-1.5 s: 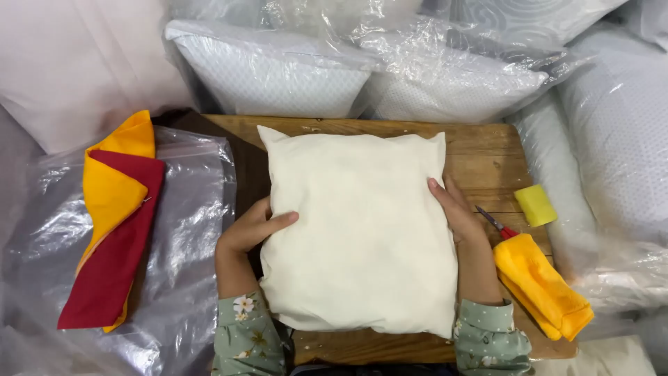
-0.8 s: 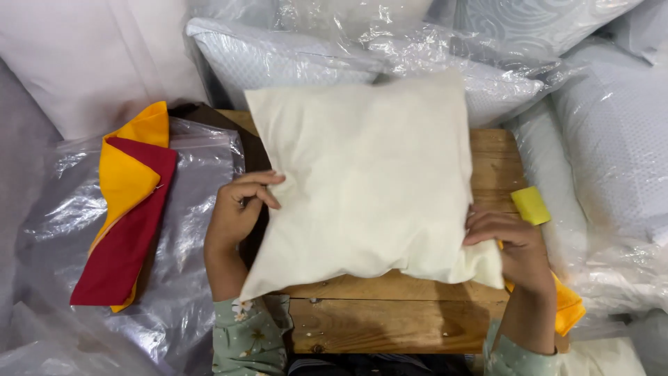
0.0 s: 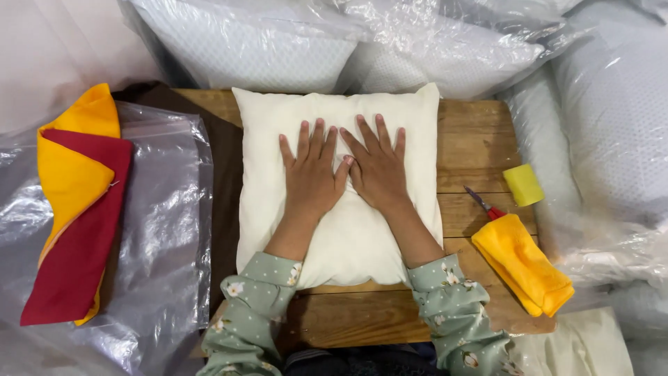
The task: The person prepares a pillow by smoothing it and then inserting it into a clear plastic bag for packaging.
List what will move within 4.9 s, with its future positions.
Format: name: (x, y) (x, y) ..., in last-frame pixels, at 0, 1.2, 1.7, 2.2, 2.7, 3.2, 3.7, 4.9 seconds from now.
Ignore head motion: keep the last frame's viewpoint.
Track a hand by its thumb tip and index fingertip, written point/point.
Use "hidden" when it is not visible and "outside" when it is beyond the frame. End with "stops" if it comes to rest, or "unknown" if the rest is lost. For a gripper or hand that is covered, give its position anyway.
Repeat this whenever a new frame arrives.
cream square pillow: (339, 188) (347, 192) (344, 197) (334, 200) (312, 202) (317, 190) (319, 183) (318, 184)
folded yellow cloth: (522, 264) (522, 264) (522, 264) (508, 261) (534, 243) (329, 170) (300, 180) (322, 71)
left hand: (350, 158)/(332, 131) (341, 180)/(324, 146) (329, 202)/(292, 162) (317, 192)/(260, 155) (334, 217)/(284, 161) (349, 231)/(307, 162) stops
right hand: (350, 154)/(343, 132) (349, 180)/(356, 142) (356, 211)/(367, 177) (528, 243)/(540, 233) (558, 230)/(574, 234) (364, 165)/(377, 139) (343, 178)/(352, 153) (348, 72)/(364, 49)

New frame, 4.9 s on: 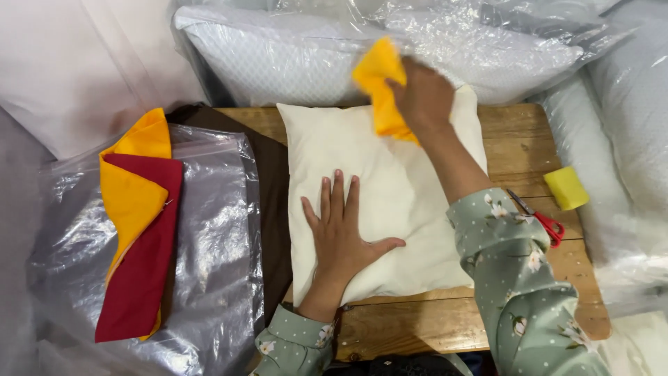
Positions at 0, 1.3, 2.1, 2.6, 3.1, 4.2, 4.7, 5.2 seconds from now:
cream square pillow: (381, 198) (400, 196) (428, 222) (428, 222) (428, 222) (447, 250) (401, 242) (394, 232)
folded yellow cloth: (384, 89) (544, 172) (455, 228) (411, 225) (404, 246) (512, 234) (422, 214) (437, 199)
left hand: (403, 244)/(356, 177) (404, 243)/(358, 174) (376, 264)/(362, 239) unknown
right hand: (388, 83)/(404, 60) (532, 163)/(549, 157) (458, 215)/(474, 220) (408, 200)/(417, 200) (403, 219)/(409, 220) (505, 218)/(501, 211) (422, 180)/(424, 186) (448, 162)/(448, 167)

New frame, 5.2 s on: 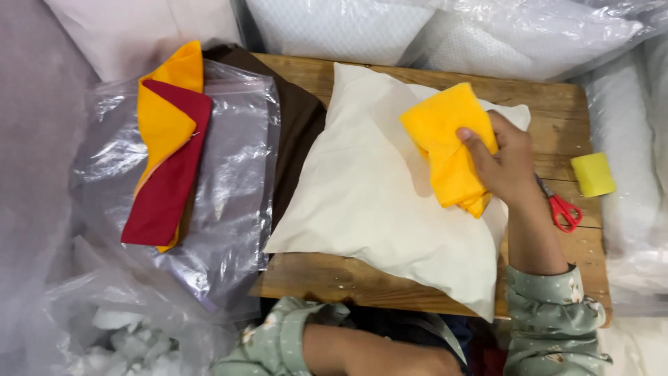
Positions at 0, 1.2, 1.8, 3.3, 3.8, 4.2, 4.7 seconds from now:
cream square pillow: (402, 183) (407, 170) (403, 175) (402, 172) (450, 256) (394, 212) (382, 188)
folded yellow cloth: (449, 146) (523, 88) (485, 69) (517, 253) outside (632, 157) (429, 170)
right hand: (468, 123)/(467, 129) (529, 73)/(548, 69) (490, 54)/(505, 43) (564, 246)/(536, 237) (658, 209)/(617, 189) (666, 162)/(637, 140) (464, 156)/(453, 159)

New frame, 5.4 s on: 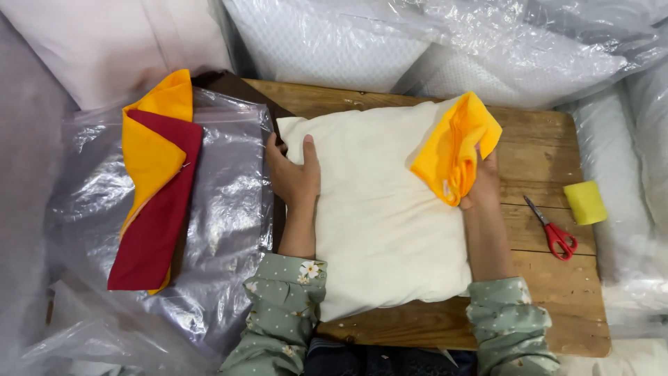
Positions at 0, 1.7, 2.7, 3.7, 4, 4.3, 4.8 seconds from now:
cream square pillow: (381, 207) (405, 191) (401, 194) (389, 196) (381, 201) (385, 197) (389, 199)
folded yellow cloth: (456, 148) (536, 103) (374, 242) (307, 326) (490, 247) (423, 272) (568, 200)
left hand: (309, 138)/(275, 134) (306, 136)/(302, 127) (321, 208)/(275, 184) (320, 246)/(304, 220) (316, 250)/(303, 225) stops
right hand: (474, 139)/(473, 131) (530, 82)/(540, 86) (391, 247)/(397, 230) (335, 306)/(330, 289) (503, 243)/(517, 237) (446, 278)/(452, 264) (575, 189)/(588, 190)

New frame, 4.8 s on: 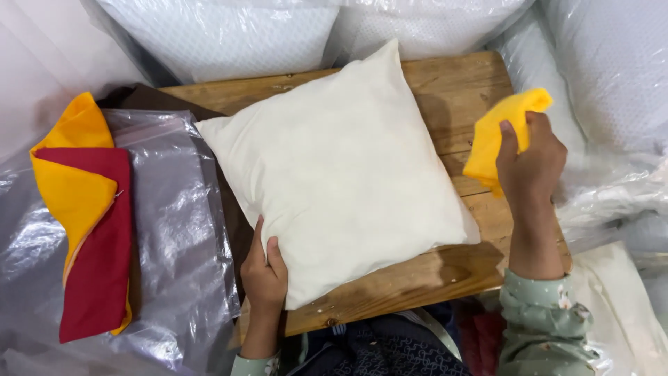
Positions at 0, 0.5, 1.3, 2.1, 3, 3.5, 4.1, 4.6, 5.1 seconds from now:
folded yellow cloth: (499, 136) (320, 190) (317, 175) (313, 168) (409, 88) (339, 222) (541, 229) (547, 231) (547, 231)
left hand: (272, 243)/(260, 222) (273, 243)/(269, 227) (345, 199)/(275, 157) (345, 201)/(275, 161) (318, 187)/(271, 160) (308, 184)/(266, 158) (302, 201)/(265, 172) (260, 271)/(245, 256) (338, 135)/(329, 106)
right hand: (503, 123)/(514, 122) (334, 173)/(328, 151) (326, 158)/(322, 140) (311, 148)/(305, 130) (418, 77)/(432, 67) (359, 205)/(356, 186) (565, 209)/(568, 226) (501, 222)/(509, 201) (336, 126)/(332, 104)

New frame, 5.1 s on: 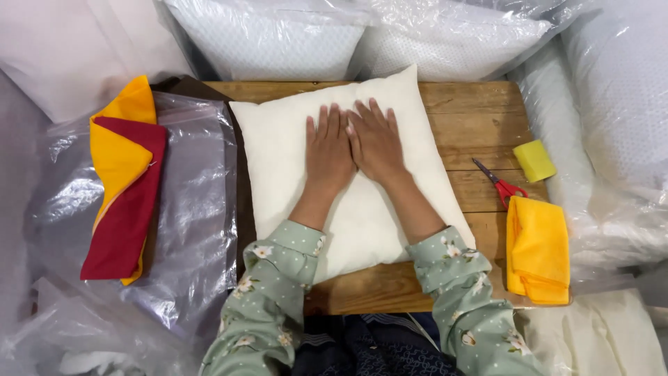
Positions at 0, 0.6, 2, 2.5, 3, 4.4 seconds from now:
cream square pillow: (347, 175) (346, 188) (365, 210) stops
left hand: (350, 137)/(345, 111) (309, 145)/(280, 127) (246, 213)/(263, 215) (369, 190)/(362, 160) (336, 159)/(309, 132) (193, 143)/(192, 144)
right hand: (348, 128)/(347, 109) (390, 136)/(393, 117) (499, 210)/(482, 197) (368, 186)/(366, 162) (381, 163)/(388, 135) (439, 168)/(439, 147)

